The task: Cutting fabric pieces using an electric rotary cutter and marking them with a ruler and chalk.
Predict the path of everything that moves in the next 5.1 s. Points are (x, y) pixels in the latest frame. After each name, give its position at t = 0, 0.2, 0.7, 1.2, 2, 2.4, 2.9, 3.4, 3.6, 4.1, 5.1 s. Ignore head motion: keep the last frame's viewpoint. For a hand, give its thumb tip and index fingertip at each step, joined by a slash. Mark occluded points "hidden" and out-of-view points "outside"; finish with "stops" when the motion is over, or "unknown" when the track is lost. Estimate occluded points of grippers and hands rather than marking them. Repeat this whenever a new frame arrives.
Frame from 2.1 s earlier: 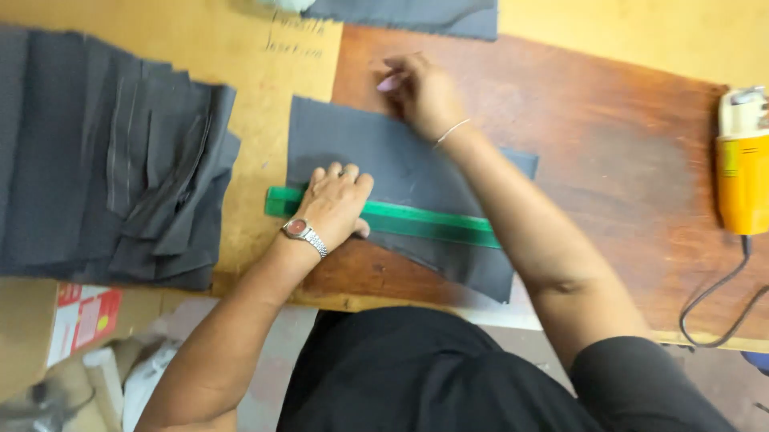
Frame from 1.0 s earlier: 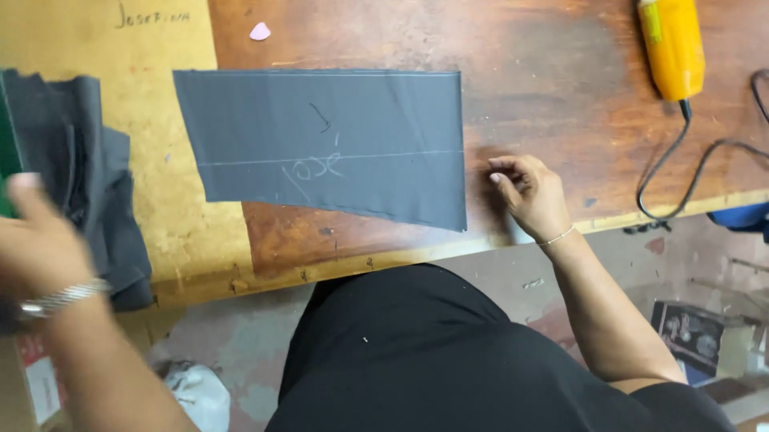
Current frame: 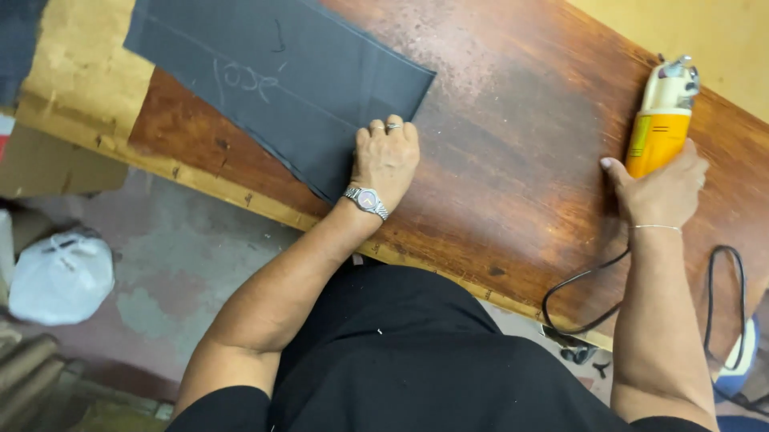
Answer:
yellow electric rotary cutter: (662, 126) (666, 129) (678, 164) (636, 169) (562, 170) (553, 163) (553, 157) (549, 152) (547, 150) (539, 144) (533, 139)
grey fabric panel: (282, 78) (317, 93) (326, 102) (325, 99) (322, 106) stops
left hand: (399, 133)/(404, 144) (424, 160)/(425, 172) (415, 176)/(420, 144) (432, 188)/(437, 138) (437, 178)/(453, 145) (438, 180)/(453, 143) (438, 181)/(451, 148) (430, 186)/(420, 97) (430, 184)/(414, 91) (430, 185)/(406, 89) (432, 184)/(398, 85)
right hand: (607, 160)/(686, 145) (618, 166)/(677, 149) (686, 197)/(639, 160) (622, 234)/(599, 192) (573, 220)/(575, 184) (564, 210)/(567, 174) (560, 202)/(564, 167) (555, 198)/(561, 163) (552, 196)/(558, 160) (547, 190)/(550, 153) (539, 184)/(544, 149)

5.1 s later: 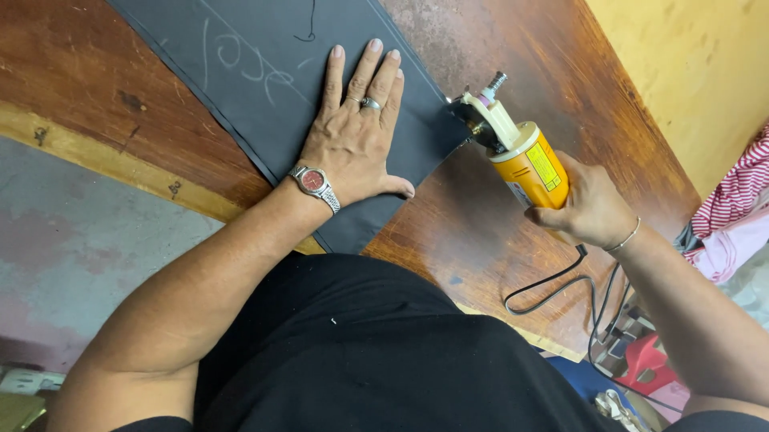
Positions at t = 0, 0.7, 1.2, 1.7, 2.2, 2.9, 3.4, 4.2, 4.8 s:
yellow electric rotary cutter: (524, 158) (513, 146) (508, 135) (500, 121) (491, 106) (472, 77) (458, 51) outside outside
left hand: (419, 196)/(402, 68) (418, 197)/(400, 67) (420, 193)/(392, 63) (397, 145)/(366, 20) (396, 132)/(351, 6) (367, 92)/outside (320, 32)/outside (327, 32)/outside (326, 34)/outside
right hand: (524, 212)/(531, 171) (516, 199)/(521, 156) (511, 193)/(513, 147) (502, 181)/(503, 131) (491, 165)/(497, 122) (474, 143)/(479, 92) (459, 122)/(466, 69) (434, 78)/(438, 24) (416, 48)/outside

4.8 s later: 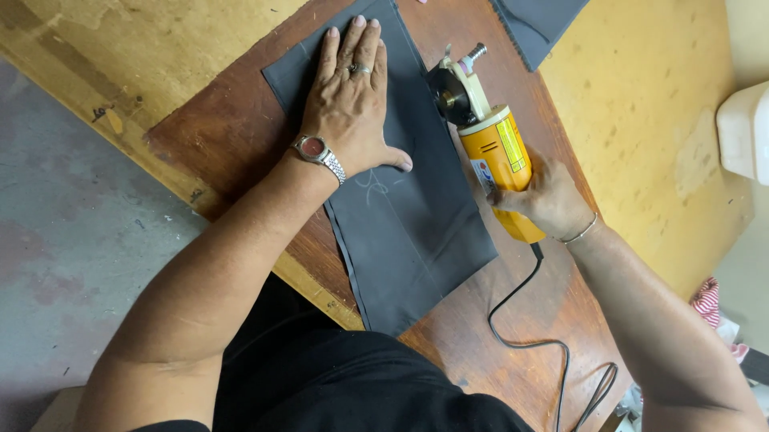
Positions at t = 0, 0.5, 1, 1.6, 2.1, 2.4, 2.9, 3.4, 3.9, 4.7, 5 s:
yellow electric rotary cutter: (490, 142) (483, 122) (476, 98) (468, 77) (458, 50) (463, 18) (658, 262) (617, 390) (564, 366) (525, 362) (527, 356)
grey fabric panel: (389, 163) (389, 163) (389, 163) (389, 163) (389, 163) (389, 163) (384, 170) (406, 209) (428, 249) stops
left hand: (418, 167)/(382, 35) (417, 166)/(382, 31) (418, 170)/(380, 34) (417, 172)/(378, 36) (415, 172)/(378, 39) (416, 170)/(378, 36) (436, 163)/(440, 85) unknown
right hand: (487, 195)/(488, 159) (478, 177)/(480, 141) (471, 154)/(477, 118) (464, 139)/(466, 103) (453, 120)/(461, 79) (452, 67)/(451, 35) (650, 328)/(606, 250) outside/(580, 369) (562, 422)/(540, 375) (526, 410)/(530, 371) (524, 404)/(530, 369)

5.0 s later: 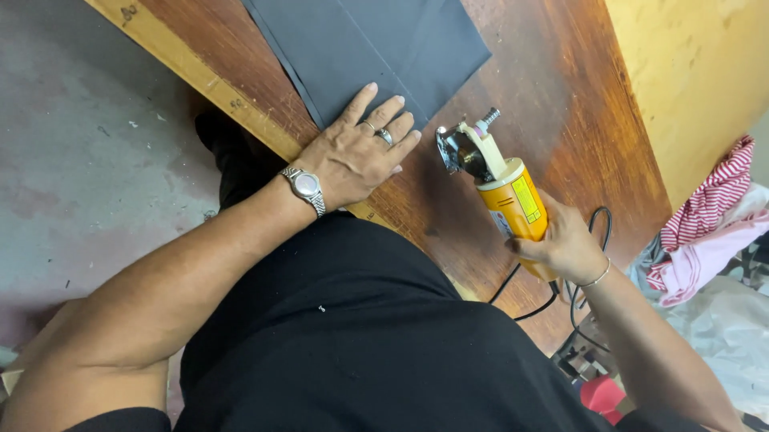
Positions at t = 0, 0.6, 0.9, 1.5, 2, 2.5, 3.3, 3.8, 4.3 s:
yellow electric rotary cutter: (507, 194) (499, 174) (496, 169) (493, 163) (490, 158) (485, 149) (470, 131) (463, 124) (457, 113)
left hand: (401, 165)/(415, 132) (394, 168)/(407, 137) (397, 166)/(411, 136) (395, 166)/(408, 137) (391, 171)/(346, 46) (392, 172)/(340, 44) (391, 170)/(337, 44) (369, 134)/(326, 13) (370, 135)/outside
right hand: (501, 246)/(511, 212) (495, 228)/(503, 188) (491, 224)/(499, 183) (488, 221)/(497, 179) (489, 213)/(492, 171) (484, 204)/(487, 162) (470, 187)/(474, 143) (465, 181)/(468, 137) (458, 173)/(461, 126)

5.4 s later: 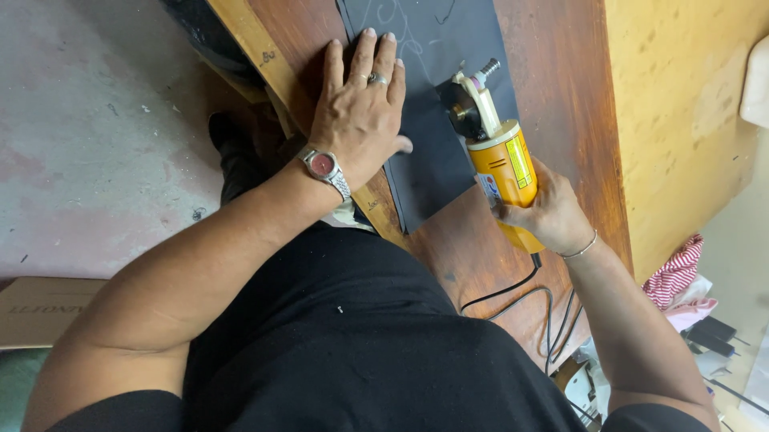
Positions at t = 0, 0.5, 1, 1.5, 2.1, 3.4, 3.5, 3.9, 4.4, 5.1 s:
yellow electric rotary cutter: (497, 156) (493, 142) (487, 123) (482, 105) (473, 79) (453, 28) (451, 23) (446, 5) outside outside
left hand: (412, 146)/(401, 57) (418, 153)/(384, 9) (414, 154)/(380, 8) (414, 154)/(381, 8) (420, 120)/(380, 20) (408, 119)/outside (409, 120)/outside (392, 82)/outside (394, 86)/outside (395, 84)/outside
right hand: (491, 206)/(495, 169) (486, 194)/(491, 158) (481, 180)/(488, 144) (476, 165)/(483, 130) (472, 147)/(476, 110) (456, 110)/(464, 73) (456, 108)/(462, 69) (451, 97)/(456, 58) (443, 75)/(451, 39) (439, 53)/(445, 16)

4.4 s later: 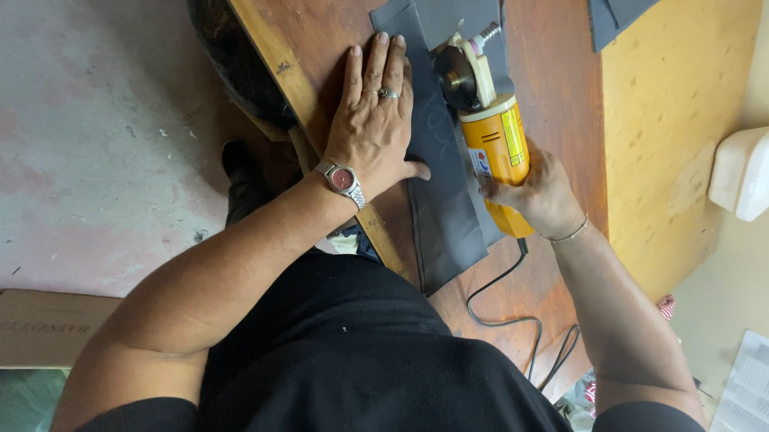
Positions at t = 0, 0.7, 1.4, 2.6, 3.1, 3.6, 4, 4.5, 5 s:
yellow electric rotary cutter: (490, 132) (487, 112) (482, 89) (687, 243) (653, 269) (655, 252) (644, 254) outside outside
grey fabric panel: (457, 127) (457, 127) (457, 127) (457, 127) (457, 127) (457, 127) (457, 127) (457, 127) (442, 121)
tapered grey fabric offcut: hidden hidden hidden (436, 186) (430, 201) (455, 296) (465, 273) (526, 201) (575, 247)
left hand: (431, 178)/(406, 57) (432, 177)/(413, 56) (433, 177)/(408, 56) (435, 160)/(410, 60) (429, 161)/(417, 132) (422, 260)/(414, 251) (447, 251)/(438, 234) (603, 157)/(602, 156) outside/(488, 2)
right hand: (480, 186)/(485, 150) (479, 171)/(482, 134) (476, 156)/(478, 120) (647, 275)/(610, 218) (604, 273)/(619, 265) (598, 252)/(637, 251) (588, 249)/(640, 249) (521, 231)/(525, 226) (570, 262)/(558, 261)

